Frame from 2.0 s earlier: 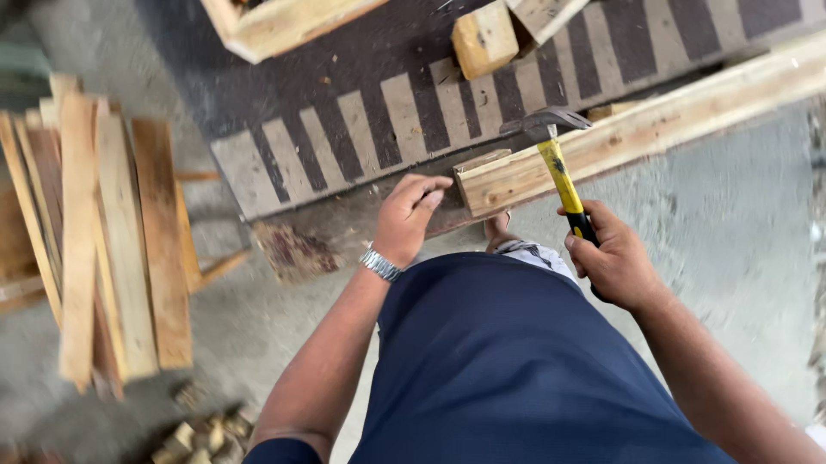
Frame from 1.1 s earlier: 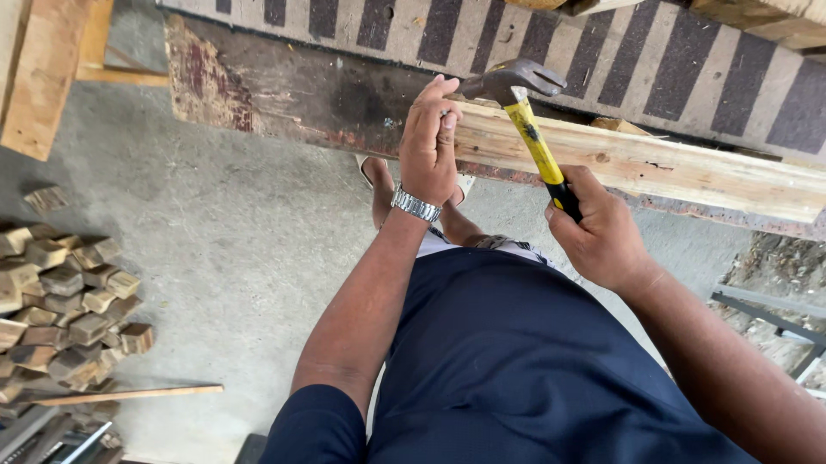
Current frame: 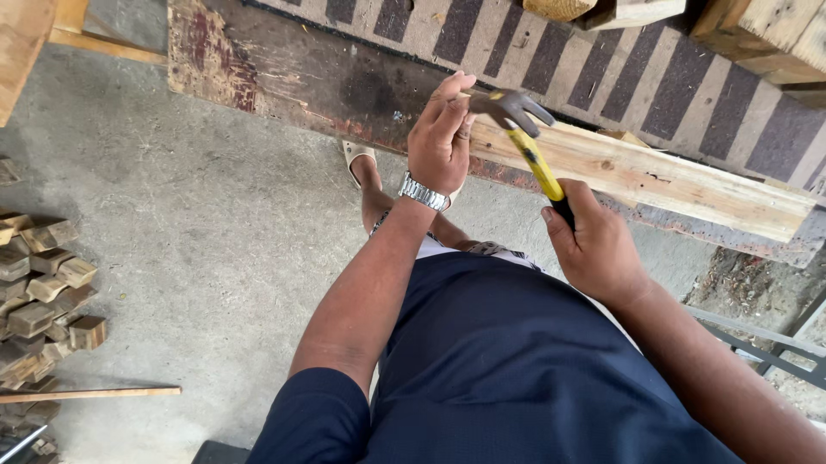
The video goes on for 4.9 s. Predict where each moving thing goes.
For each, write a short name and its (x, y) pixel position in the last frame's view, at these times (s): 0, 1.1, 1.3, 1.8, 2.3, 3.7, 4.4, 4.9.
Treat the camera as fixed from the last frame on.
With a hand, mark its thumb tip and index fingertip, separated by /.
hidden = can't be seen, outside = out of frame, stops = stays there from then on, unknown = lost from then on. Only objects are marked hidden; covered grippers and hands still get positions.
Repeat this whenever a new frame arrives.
claw hammer with yellow and black handle: (534, 160) (713, 202) (566, 137) (685, 125) outside (554, 178) (562, 181) (528, 206)
long pale plank assembly with spacer blocks: (639, 175) (608, 164) (615, 165) (610, 162) (609, 163) (615, 168) (629, 175) (634, 178)
left hand: (468, 110)/(474, 102) (487, 168)/(463, 73) (485, 164)/(464, 76) (485, 161)/(464, 70) (484, 159)/(467, 70) (487, 167)/(473, 76) (486, 173)/(475, 81) (450, 37)/outside
right hand: (550, 217)/(558, 197) (602, 212)/(607, 202) (574, 201)/(584, 200) (634, 203)/(629, 180) (708, 227)/(697, 204) (549, 206)/(564, 194) (557, 216)/(566, 206) (526, 239)/(531, 236)

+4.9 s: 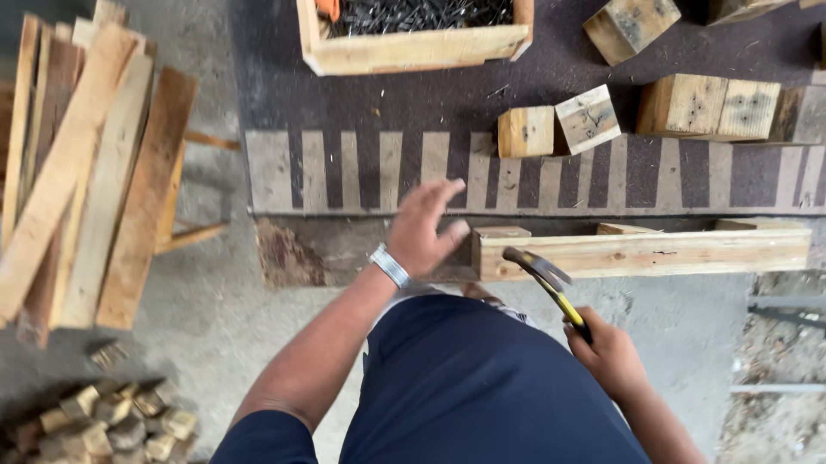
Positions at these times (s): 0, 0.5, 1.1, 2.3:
claw hammer with yellow and black handle: (561, 300) (530, 371) (509, 417) (545, 396)
long pale plank assembly with spacer blocks: (639, 254) (639, 254) (639, 254) (709, 268)
left hand: (467, 223)/(461, 180) (415, 39)/(447, 11) outside (614, 301)/(636, 246)
right hand: (570, 330)/(572, 324) (519, 401)/(527, 395) (498, 438)/(502, 438) (534, 425)/(536, 425)

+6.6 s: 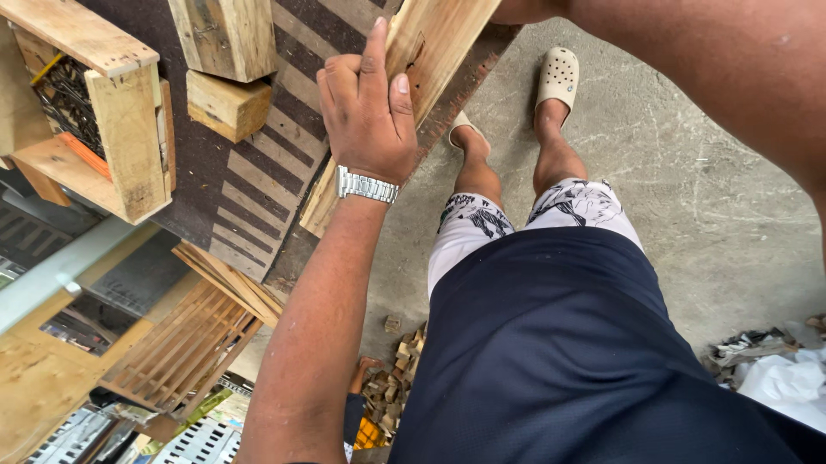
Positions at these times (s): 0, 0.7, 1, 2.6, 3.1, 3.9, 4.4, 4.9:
claw hammer with yellow and black handle: hidden hidden hidden hidden hidden outside (560, 140) (478, 165)
long pale plank assembly with spacer blocks: (426, 58) (426, 56) (423, 62) (426, 36) stops
small dark nail: hidden hidden hidden (320, 78) (375, 162) (414, 60) hidden hidden
left hand: (399, 78)/(374, 21) (397, 79)/(375, 21) (395, 81)/(377, 29) (325, 82)/(323, 61) (353, 161)/(351, 147) (417, 70)/(407, 63) (415, 78)/(407, 68) (416, 77)/(408, 63)

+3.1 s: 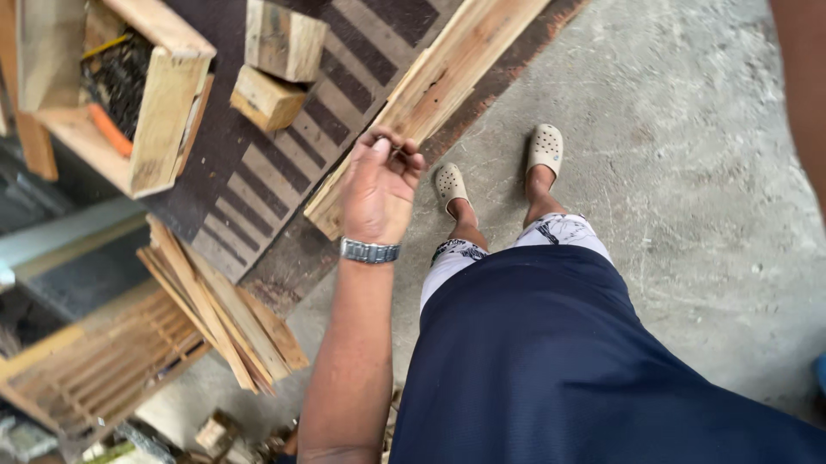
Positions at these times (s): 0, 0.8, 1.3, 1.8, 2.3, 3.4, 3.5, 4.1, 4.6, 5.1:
claw hammer with yellow and black handle: hidden (742, 28) (542, 148) (481, 155) (498, 166) (551, 177) (549, 178) (535, 174) (522, 171) (494, 160)
long pale plank assembly with spacer blocks: (439, 80) (439, 80) (439, 80) (439, 80) (439, 80) (447, 90) (447, 91) (444, 94) (450, 94) (455, 94)
small dark nail: (396, 151) (440, 81) hidden hidden hidden (442, 94) stops
left hand: (382, 143)/(382, 133) (442, 87)/(436, 79) (439, 93)/(436, 84) (439, 94)/(436, 81) (438, 96)/(436, 87) (452, 137)/(404, 84) (452, 136)/(404, 83) (454, 135)/(406, 85) stops

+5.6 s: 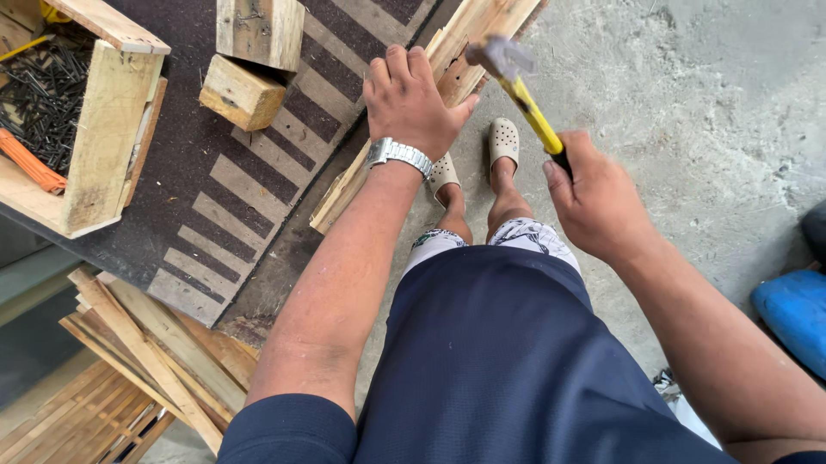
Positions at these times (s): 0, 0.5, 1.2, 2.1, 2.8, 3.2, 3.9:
claw hammer with yellow and black handle: (532, 113) (532, 114) (757, 142) (561, 148) (546, 132) (559, 82) (536, 50)
right hand: (556, 164)/(565, 140) (556, 153)/(563, 136) (632, 172)/(643, 143) (554, 184)/(543, 191) (549, 181)/(531, 175) (574, 142)/(561, 96) (598, 92)/(552, 51)

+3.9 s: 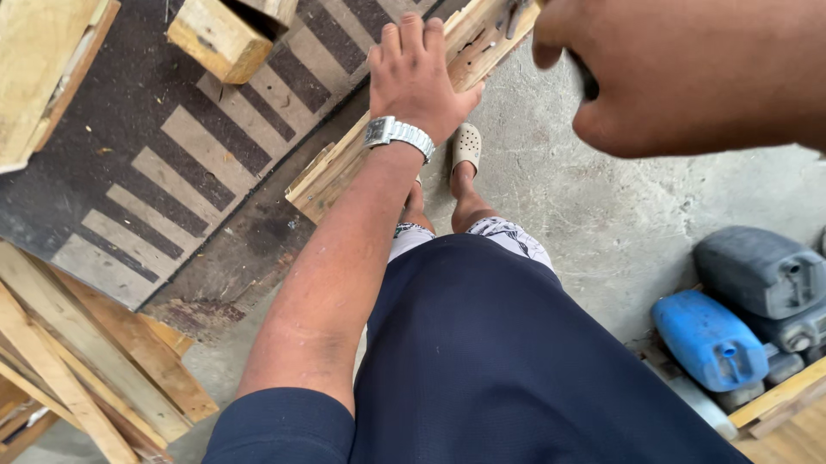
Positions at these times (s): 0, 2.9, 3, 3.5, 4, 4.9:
claw hammer with yellow and black handle: (568, 52) (539, 11) (567, 4) (538, 50) (576, 72) (610, 92)
long pale plank assembly with spacer blocks: (480, 41) (445, 38) (477, 40) (355, 144) (480, 33) (467, 44)
left hand: (477, 88)/(434, 22) (482, 83)/(449, 20) (483, 79)/(444, 18) (457, 86)/(436, 34) (483, 77)/outside (456, 97)/(443, 3)
right hand: (621, 103)/(580, 56) (520, 27)/(535, 14) (513, 29)/(523, 3) (515, 36)/outside unknown

